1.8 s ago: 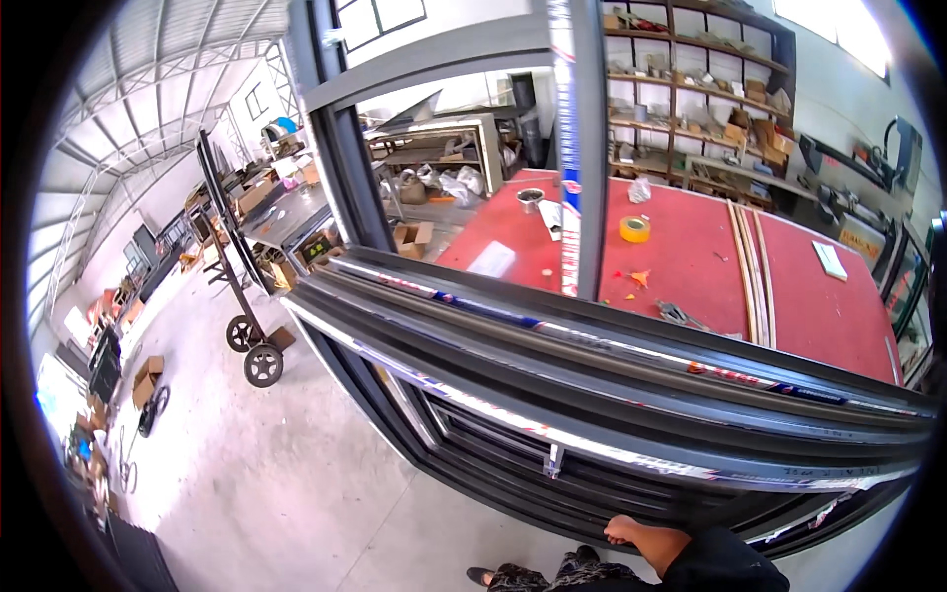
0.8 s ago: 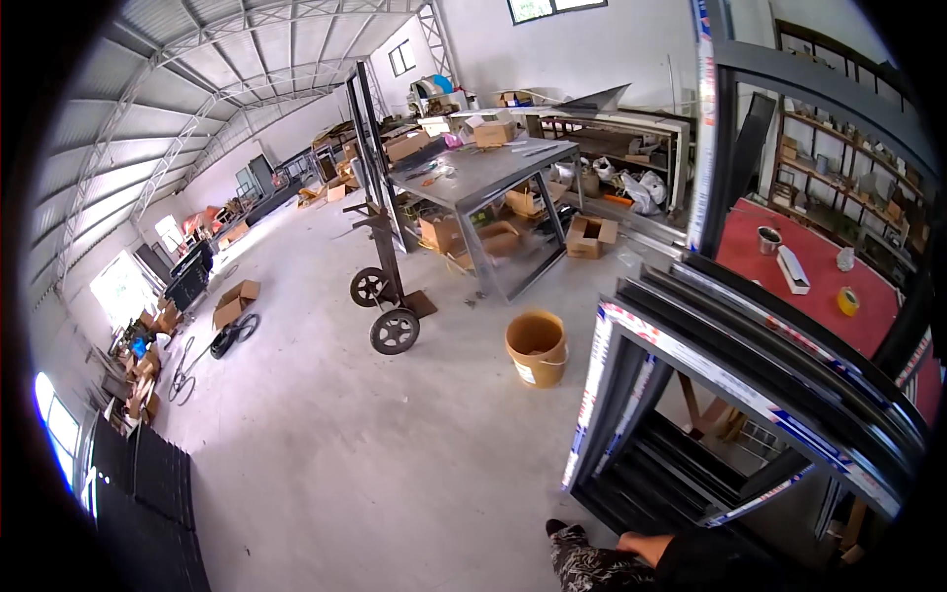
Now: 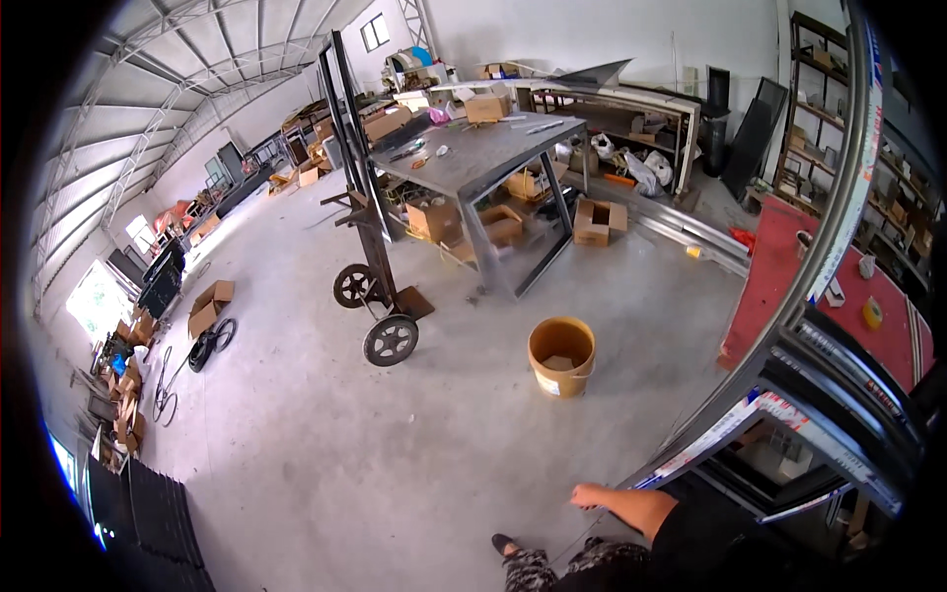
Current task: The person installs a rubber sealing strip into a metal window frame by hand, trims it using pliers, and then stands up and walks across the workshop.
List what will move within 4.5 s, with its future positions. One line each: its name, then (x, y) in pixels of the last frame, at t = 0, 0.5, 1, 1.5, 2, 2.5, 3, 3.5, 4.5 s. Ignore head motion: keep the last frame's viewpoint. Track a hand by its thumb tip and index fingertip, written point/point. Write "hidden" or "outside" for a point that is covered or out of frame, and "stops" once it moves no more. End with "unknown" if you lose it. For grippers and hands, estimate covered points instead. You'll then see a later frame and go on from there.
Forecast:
orange-handled chisel: hidden hidden hidden (493, 116) (493, 116) (493, 116) (493, 116) (496, 117) (510, 152)
left hand: outside (402, 527)/(402, 530) (447, 411)/(447, 415) (424, 297)/(427, 301) (481, 165)/(480, 166) (490, 154)/(481, 153) (493, 149)/(484, 147) (494, 148)/(484, 147) (521, 171)/(523, 175)
right hand: (571, 502)/(576, 507) (578, 492)/(582, 499) (572, 402)/(573, 408) (523, 277)/(523, 283) (562, 245)/(561, 249) (523, 131)/(522, 131) (506, 125)/(509, 121) (502, 124)/(504, 123) (521, 155)/(525, 158)

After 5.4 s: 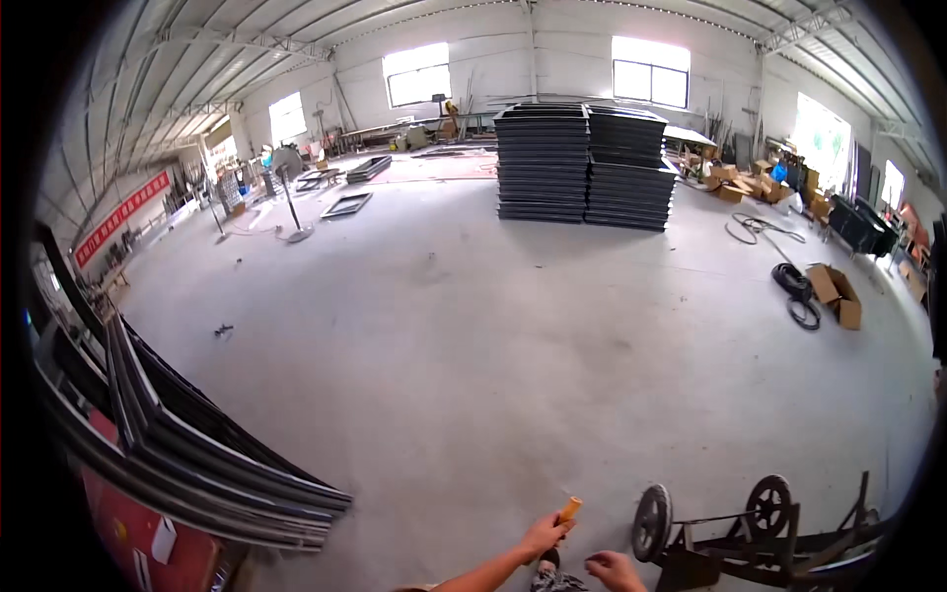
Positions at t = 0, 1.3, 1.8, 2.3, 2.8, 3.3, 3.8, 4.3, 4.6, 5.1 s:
orange-handled chisel: (565, 515) hidden hidden (350, 251) (318, 238) (294, 228) (279, 242) (252, 243) (235, 228) (234, 236)
left hand: (572, 522)/(568, 527) (405, 319)/(403, 328) (381, 300)/(381, 306) (354, 255)/(354, 258) (336, 259)/(338, 264) (297, 231)/(297, 234) (282, 243)/(280, 250) (254, 244)/(255, 247) (237, 230)/(237, 234) (237, 236)/(237, 239)
right hand: (585, 564)/(588, 558) (519, 317)/(523, 319) (457, 246)/(459, 249) (447, 249)/(449, 251) (367, 198)/(368, 201) (370, 222)/(372, 223) (315, 217)/(316, 219) (296, 223)/(299, 224) (290, 220)/(292, 222) (243, 212)/(243, 214)

